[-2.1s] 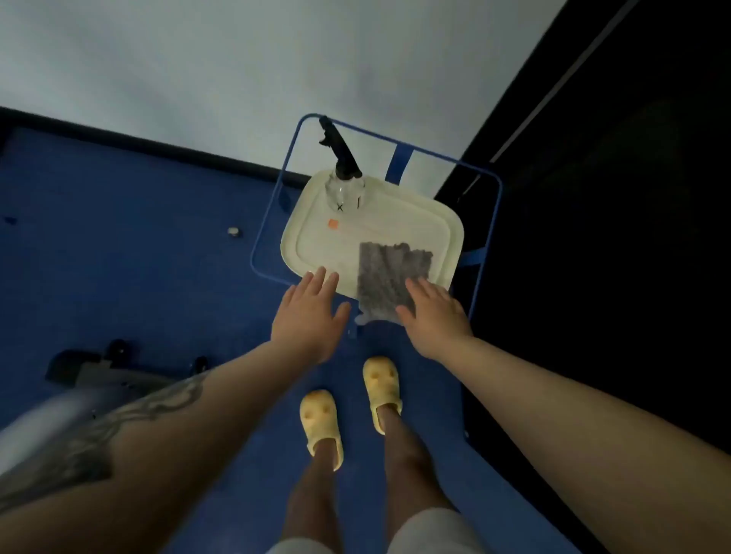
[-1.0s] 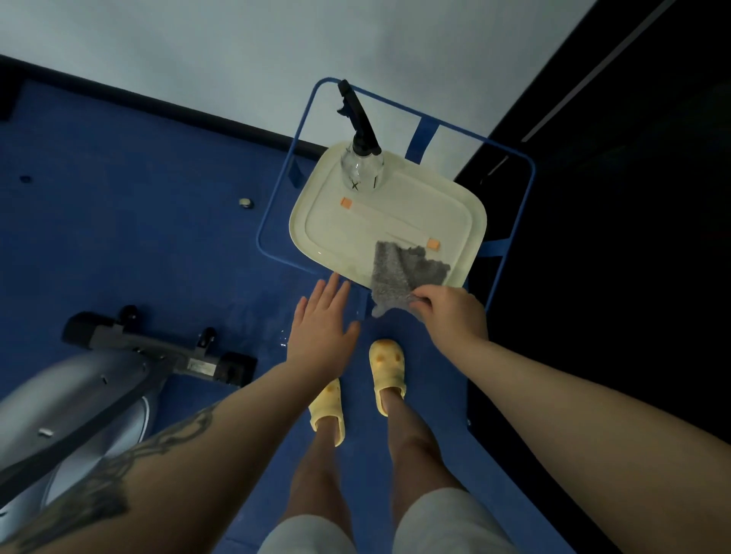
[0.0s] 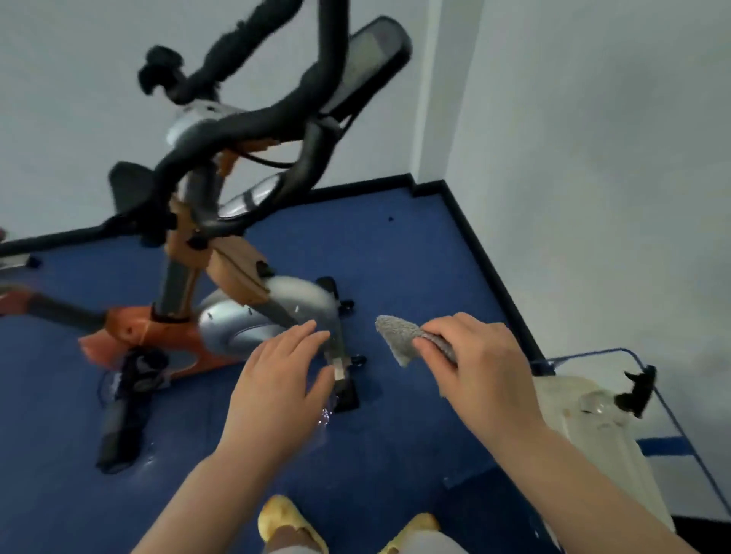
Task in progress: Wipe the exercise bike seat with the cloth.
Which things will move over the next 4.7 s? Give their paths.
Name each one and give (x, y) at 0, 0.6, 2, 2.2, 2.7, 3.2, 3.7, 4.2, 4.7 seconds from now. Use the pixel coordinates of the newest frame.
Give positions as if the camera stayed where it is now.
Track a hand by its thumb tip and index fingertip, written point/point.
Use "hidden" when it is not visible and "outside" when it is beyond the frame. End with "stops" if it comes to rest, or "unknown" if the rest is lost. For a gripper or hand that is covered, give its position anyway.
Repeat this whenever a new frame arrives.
gray cleaning cloth: (403, 338) outside outside outside outside outside outside outside outside
left hand: (329, 369)/(328, 331) outside outside outside outside outside outside outside outside
right hand: (422, 339)/(428, 336) outside outside outside outside outside outside outside outside

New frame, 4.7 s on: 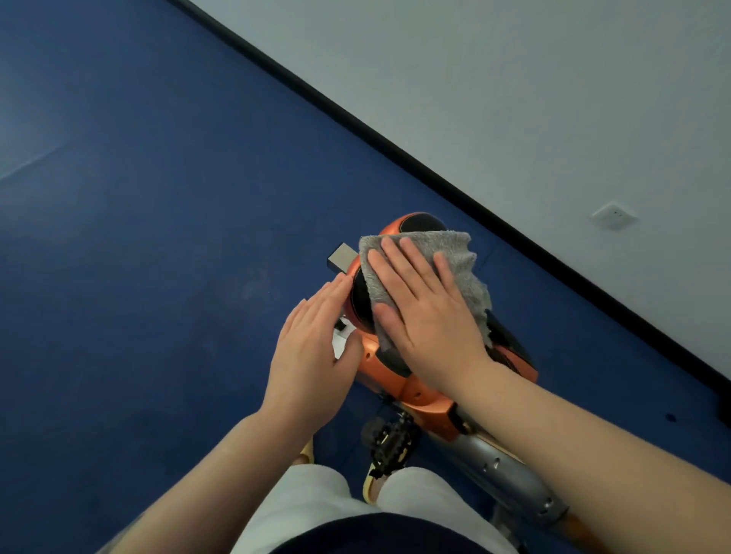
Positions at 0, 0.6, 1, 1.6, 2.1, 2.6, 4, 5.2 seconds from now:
gray cleaning cloth: (432, 268) (442, 291) (435, 293) (430, 303) (495, 342) (513, 355) (447, 280) (420, 244)
left hand: (356, 332)/(352, 271) (344, 328)/(343, 274) (352, 324)/(355, 263) (329, 305)/(359, 256) (400, 292)/(422, 249) (426, 289)/(439, 251) (402, 272)/(399, 237) (390, 263)/(383, 231)
right hand: (377, 301)/(377, 251) (387, 331)/(384, 279) (371, 319)/(377, 268) (365, 327)/(383, 278) (432, 349)/(459, 309) (453, 345)/(490, 311) (450, 295)/(448, 246) (418, 257)/(415, 211)

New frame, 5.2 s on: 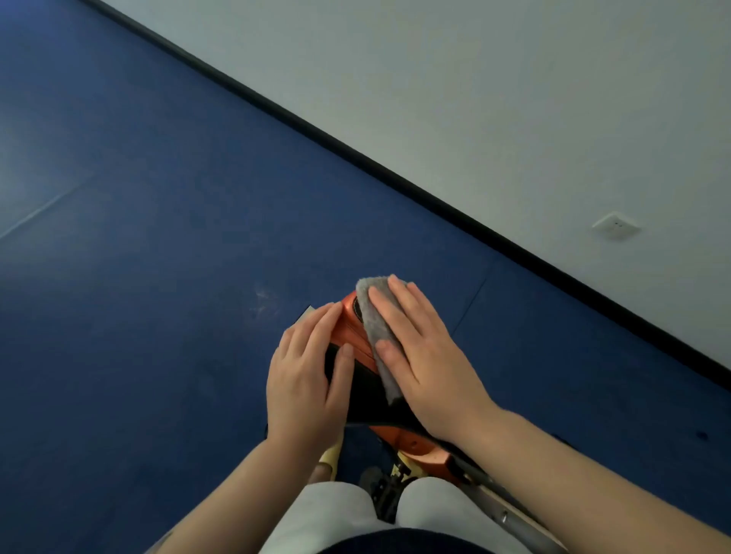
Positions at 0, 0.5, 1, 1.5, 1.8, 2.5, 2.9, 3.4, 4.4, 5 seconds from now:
gray cleaning cloth: (377, 322) (396, 339) (415, 319) (413, 328) (442, 387) (458, 425) (458, 424) (450, 390) (478, 445) (434, 417)
left hand: (346, 344)/(340, 305) (346, 300)/(364, 275) (378, 297)/(397, 274) (388, 317)/(412, 290) (405, 337)/(427, 308) (406, 372)/(429, 335) (411, 369)/(434, 337) (414, 357)/(432, 333) (419, 360)/(439, 333) (416, 337)/(439, 347)
right hand: (375, 337)/(370, 285) (395, 376)/(386, 322) (403, 314)/(415, 275) (417, 302)/(416, 287) (453, 353)/(432, 355) (483, 417)/(471, 394) (484, 413)/(472, 393) (463, 382)/(455, 377) (471, 444)/(531, 464) (446, 412)/(476, 457)

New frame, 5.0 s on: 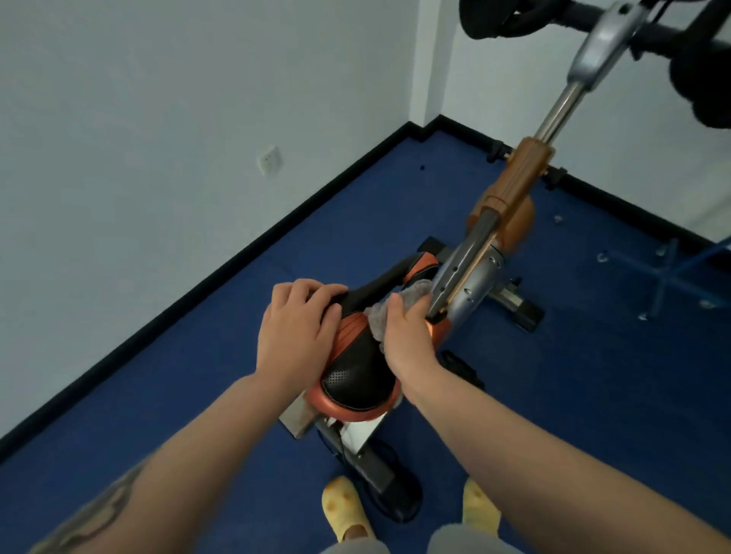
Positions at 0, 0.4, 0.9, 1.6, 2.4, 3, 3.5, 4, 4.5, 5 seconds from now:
gray cleaning cloth: (397, 306) (385, 320) (385, 318) (387, 318) (378, 330) (350, 377) (343, 391) (290, 349) (340, 385) (345, 378)
left hand: (334, 301)/(345, 288) (339, 313)/(346, 293) (332, 308)/(347, 290) (336, 312)/(350, 293) (343, 298)/(377, 286) (340, 302)/(373, 292) (352, 307)/(386, 290) (361, 313)/(398, 322) (359, 315)/(397, 328) (354, 311)/(392, 324)
right hand: (395, 293)/(428, 283) (374, 307)/(416, 291) (375, 313)/(421, 293) (379, 312)/(419, 290) (377, 323)/(414, 303) (343, 372)/(394, 355) (334, 379)/(390, 396) (290, 331)/(310, 388) (339, 381)/(358, 441) (346, 364)/(370, 419)

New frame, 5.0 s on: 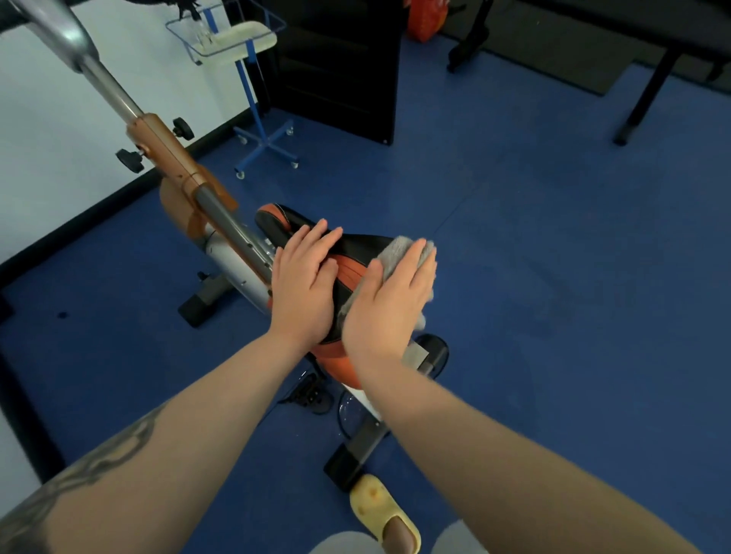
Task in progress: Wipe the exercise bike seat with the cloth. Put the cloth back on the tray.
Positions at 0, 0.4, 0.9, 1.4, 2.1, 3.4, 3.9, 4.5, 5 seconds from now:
gray cleaning cloth: (391, 265) (390, 262) (386, 278) (382, 266) (396, 233) (552, 8) outside outside outside
left hand: (327, 254)/(340, 224) (329, 254)/(339, 224) (332, 260)/(342, 227) (340, 255)/(315, 241) (335, 261)/(310, 245) (533, 3)/(494, 25) outside outside outside
right hand: (380, 260)/(424, 239) (400, 246)/(424, 229) (385, 254)/(411, 225) (368, 248)/(358, 241) (364, 217)/(350, 214) (546, 2)/(531, 6) outside outside outside

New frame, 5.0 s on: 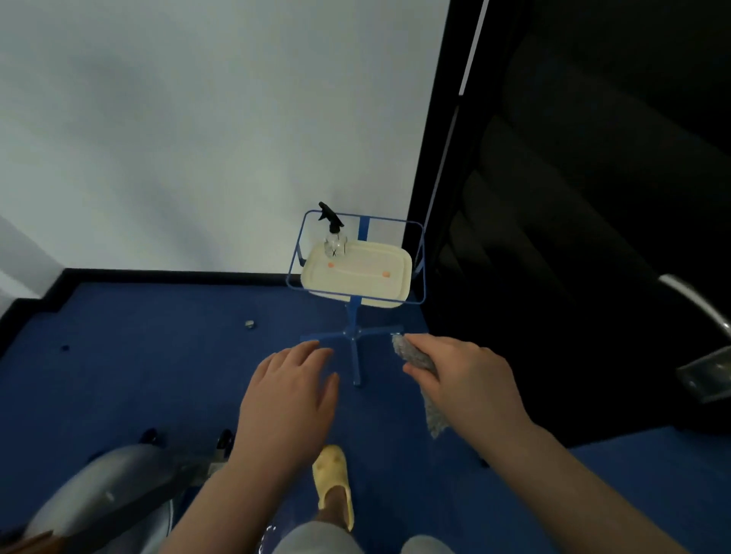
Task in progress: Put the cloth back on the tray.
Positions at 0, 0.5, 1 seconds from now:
gray cleaning cloth: (417, 368) (386, 250) (385, 242)
left hand: (336, 370)/(332, 343) (342, 243)/(343, 237) (359, 242)/(358, 243)
right hand: (403, 362)/(402, 346) (379, 248)/(377, 238) (381, 241)/(382, 243)

